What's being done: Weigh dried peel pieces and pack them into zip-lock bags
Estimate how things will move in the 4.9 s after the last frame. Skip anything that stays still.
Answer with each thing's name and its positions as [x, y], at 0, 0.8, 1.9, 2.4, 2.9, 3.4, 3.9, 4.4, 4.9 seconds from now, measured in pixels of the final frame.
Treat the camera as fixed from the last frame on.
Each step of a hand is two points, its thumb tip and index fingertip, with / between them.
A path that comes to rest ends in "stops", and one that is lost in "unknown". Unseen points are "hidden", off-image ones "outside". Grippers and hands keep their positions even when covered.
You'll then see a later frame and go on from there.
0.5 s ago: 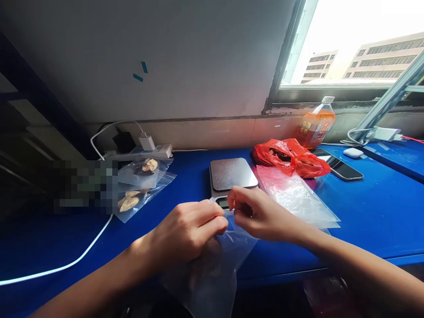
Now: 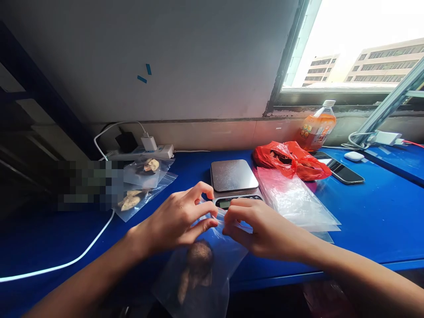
clear zip-lock bag: [200, 263] [171, 161] [349, 163] [345, 168] [307, 143] [315, 119] [312, 120] [247, 159] [248, 161]
red plastic bag of dried peel: [290, 160] [290, 160] [290, 160] [290, 157] [291, 156] [284, 152] stops
left hand: [213, 217]/[213, 216] [121, 153]/[131, 173] [294, 129]/[293, 119] [287, 159]/[295, 145] [279, 148]/[284, 122] [251, 165]/[254, 143] [208, 182]/[210, 175] [212, 190]/[212, 199] [202, 183]/[200, 190]
right hand: [226, 230]/[227, 236] [213, 230]/[214, 201] [333, 190]/[337, 181] [356, 178]/[355, 171] [322, 135]/[318, 131] [346, 97]/[347, 97] [352, 101]/[355, 98] [286, 153]/[278, 155] [282, 161]/[283, 156]

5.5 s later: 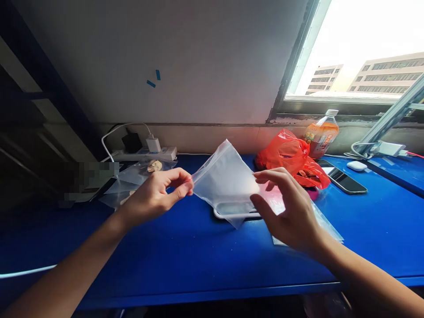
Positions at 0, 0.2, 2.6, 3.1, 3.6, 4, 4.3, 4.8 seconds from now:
clear zip-lock bag: [227, 183] [227, 199] hidden [301, 212] stops
clear zip-lock bag: [148, 170] [148, 170] [148, 170] [147, 173] [169, 175] [197, 213] [204, 216] [206, 205]
left hand: [193, 184]/[190, 192] [204, 202]/[203, 208] [147, 164]/[143, 159] [151, 172]/[134, 161] [151, 161]/[157, 148] [179, 187]/[190, 180] [189, 199]/[198, 189] [207, 220]/[210, 219]
right hand: [256, 195]/[257, 178] [233, 208]/[219, 190] unknown

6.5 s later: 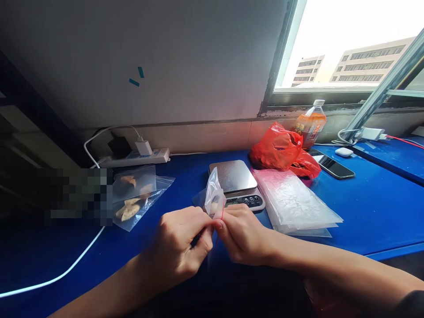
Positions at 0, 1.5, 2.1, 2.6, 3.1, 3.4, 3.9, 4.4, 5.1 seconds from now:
clear zip-lock bag: [213, 201] [158, 183] [342, 163] [339, 167] [303, 146] [285, 136] [316, 109] [194, 179] [193, 264]
left hand: [208, 224]/[209, 239] [120, 162]/[146, 141] [319, 167]/[317, 133] [297, 146]/[296, 144] [272, 142]/[268, 138] [270, 140]/[266, 135] [247, 150]/[237, 131] [160, 162]/[160, 168] [198, 210]/[204, 210]
right hand: [215, 223]/[223, 239] [208, 234]/[202, 208] [357, 175]/[369, 166] [344, 177]/[368, 172] unknown

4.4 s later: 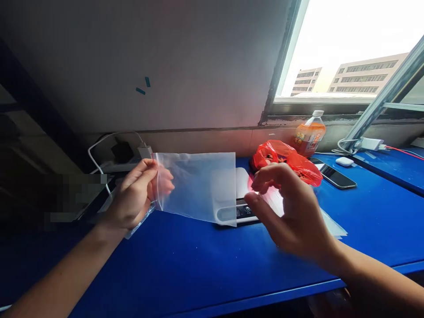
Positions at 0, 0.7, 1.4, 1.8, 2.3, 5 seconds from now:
clear zip-lock bag: [197, 186] [193, 275] [187, 278] [201, 263] [190, 285] [305, 213]
left hand: [164, 168]/[163, 174] [200, 218]/[206, 218] [201, 226]/[200, 230] [180, 208]/[174, 218] [205, 230]/[201, 242] [191, 209]/[192, 201]
right hand: [249, 193]/[258, 193] [219, 231]/[230, 254] [215, 230]/[233, 246] [223, 210]/[240, 225] [212, 235]/[204, 219] [339, 171]/[343, 179]

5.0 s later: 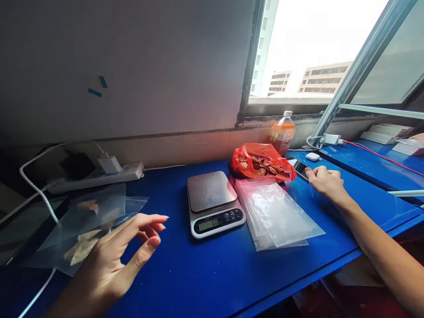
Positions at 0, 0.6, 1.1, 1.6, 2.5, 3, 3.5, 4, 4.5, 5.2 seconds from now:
clear zip-lock bag: [89, 215] [89, 215] [89, 215] [89, 215] [89, 215] [89, 215] [115, 239] [164, 285] [171, 285] [169, 304]
right hand: [307, 168]/[312, 175] [274, 170]/[267, 170] [246, 172]/[244, 172] [257, 165]/[255, 168] [257, 174]/[256, 172] [264, 169]/[264, 166] outside/[201, 313] [199, 234]/[199, 232] [199, 261]/[203, 233] [206, 265]/[208, 241]

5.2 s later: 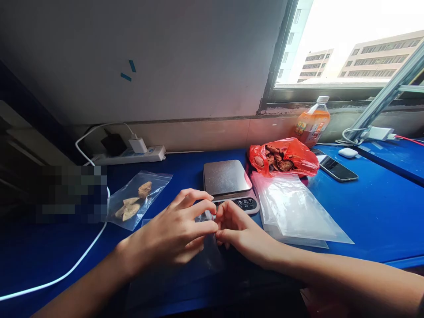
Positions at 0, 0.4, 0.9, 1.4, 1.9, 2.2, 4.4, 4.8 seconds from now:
clear zip-lock bag: [182, 265] [188, 263] [204, 269] [210, 259] [181, 263] [184, 266] [303, 112] [247, 148]
left hand: [204, 231]/[214, 235] [206, 223]/[212, 232] [208, 232]/[217, 246] [208, 229]/[215, 246] [198, 218]/[201, 229] [197, 221]/[196, 230] [191, 201]/[192, 201] [189, 204]/[196, 181]
right hand: [216, 240]/[220, 221] [208, 243]/[219, 223] [221, 246]/[223, 226] [225, 240]/[223, 235] [209, 246]/[220, 246] [212, 239]/[224, 239] [329, 85]/[330, 89] [279, 156]/[267, 157]

